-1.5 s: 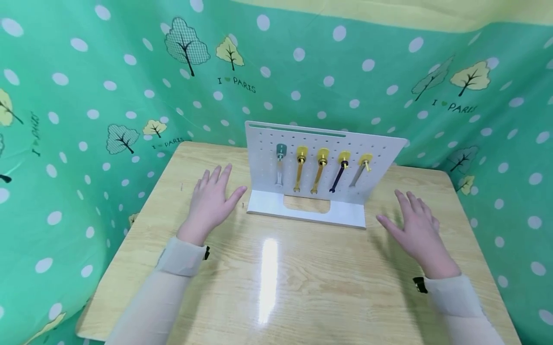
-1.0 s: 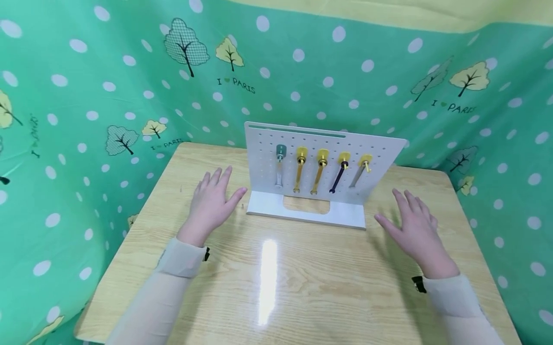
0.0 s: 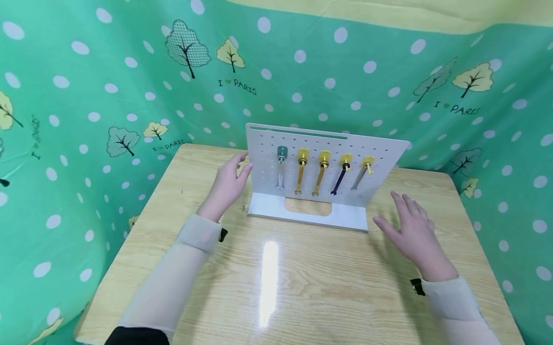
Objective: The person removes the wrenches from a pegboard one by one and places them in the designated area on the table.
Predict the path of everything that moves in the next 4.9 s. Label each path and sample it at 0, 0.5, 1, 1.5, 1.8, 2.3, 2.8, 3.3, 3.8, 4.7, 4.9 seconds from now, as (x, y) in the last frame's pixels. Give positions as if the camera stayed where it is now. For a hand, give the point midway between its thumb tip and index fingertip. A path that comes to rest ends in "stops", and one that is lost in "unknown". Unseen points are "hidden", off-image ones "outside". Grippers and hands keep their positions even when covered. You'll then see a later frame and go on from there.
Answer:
small silver wrench: (359, 176) (359, 176) (359, 176) (359, 176) (359, 176) (359, 178) (359, 178) (360, 182) (359, 187) (364, 196) (366, 197)
right hand: (384, 205) (383, 204) (376, 200) (365, 186) (361, 181) (359, 176) (359, 176) (361, 180) (357, 182) (363, 191) (364, 191)

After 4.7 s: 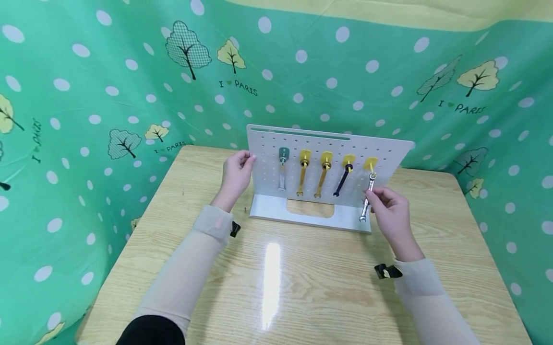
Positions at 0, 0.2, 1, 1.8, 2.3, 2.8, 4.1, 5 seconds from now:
small silver wrench: (367, 197) (369, 198) (373, 198) (377, 204) (382, 212) (384, 217) (388, 238) (386, 242)
right hand: (367, 193) (367, 192) (370, 191) (375, 200) (380, 207) (382, 211) (386, 232) (384, 240)

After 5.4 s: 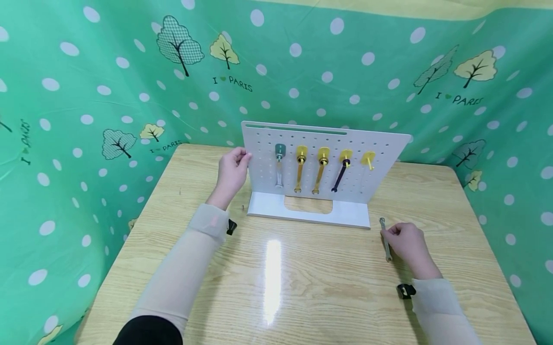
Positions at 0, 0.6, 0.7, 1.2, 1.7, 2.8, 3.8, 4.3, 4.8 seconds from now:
right hand: (383, 237) (385, 238) (385, 238) (385, 232) (384, 222) (370, 211) (361, 202) (355, 197) (350, 192)

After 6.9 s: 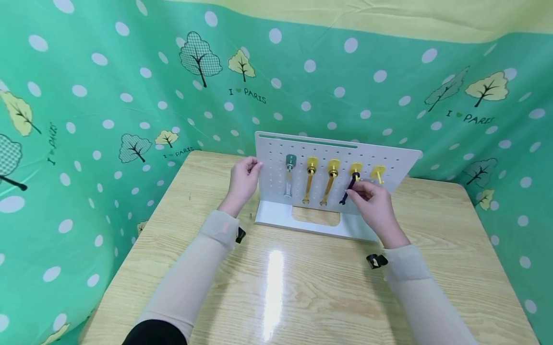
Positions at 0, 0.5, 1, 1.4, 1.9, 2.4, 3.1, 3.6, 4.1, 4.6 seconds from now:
purple wrench: (349, 189) (349, 192) (350, 195) (350, 200) (350, 203) (350, 207) (350, 206) (351, 207) stops
right hand: (346, 190) (348, 191) (348, 195) (348, 199) (350, 203) (351, 203) stops

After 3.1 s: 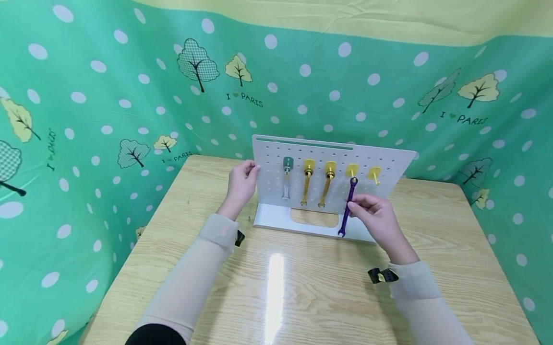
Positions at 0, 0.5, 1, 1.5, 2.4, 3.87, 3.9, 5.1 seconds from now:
purple wrench: (347, 207) (348, 208) (349, 208) (351, 211) (362, 219) (382, 229) (383, 229) (397, 240)
right hand: (348, 204) (348, 204) (348, 203) (349, 208) (361, 216) (381, 223) (381, 223) (396, 234)

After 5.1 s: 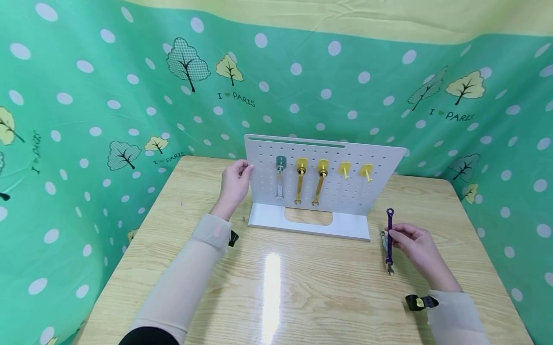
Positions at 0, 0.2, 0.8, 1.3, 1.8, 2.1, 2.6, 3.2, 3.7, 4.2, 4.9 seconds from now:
purple wrench: (390, 237) (392, 240) (397, 246) (398, 250) (398, 252) (397, 253) (397, 253) (397, 254) (398, 256) (398, 256) hidden
right hand: (388, 230) (390, 232) (395, 239) (395, 244) (396, 247) (396, 248) (396, 250) (397, 253) (399, 244) (382, 232) (362, 219)

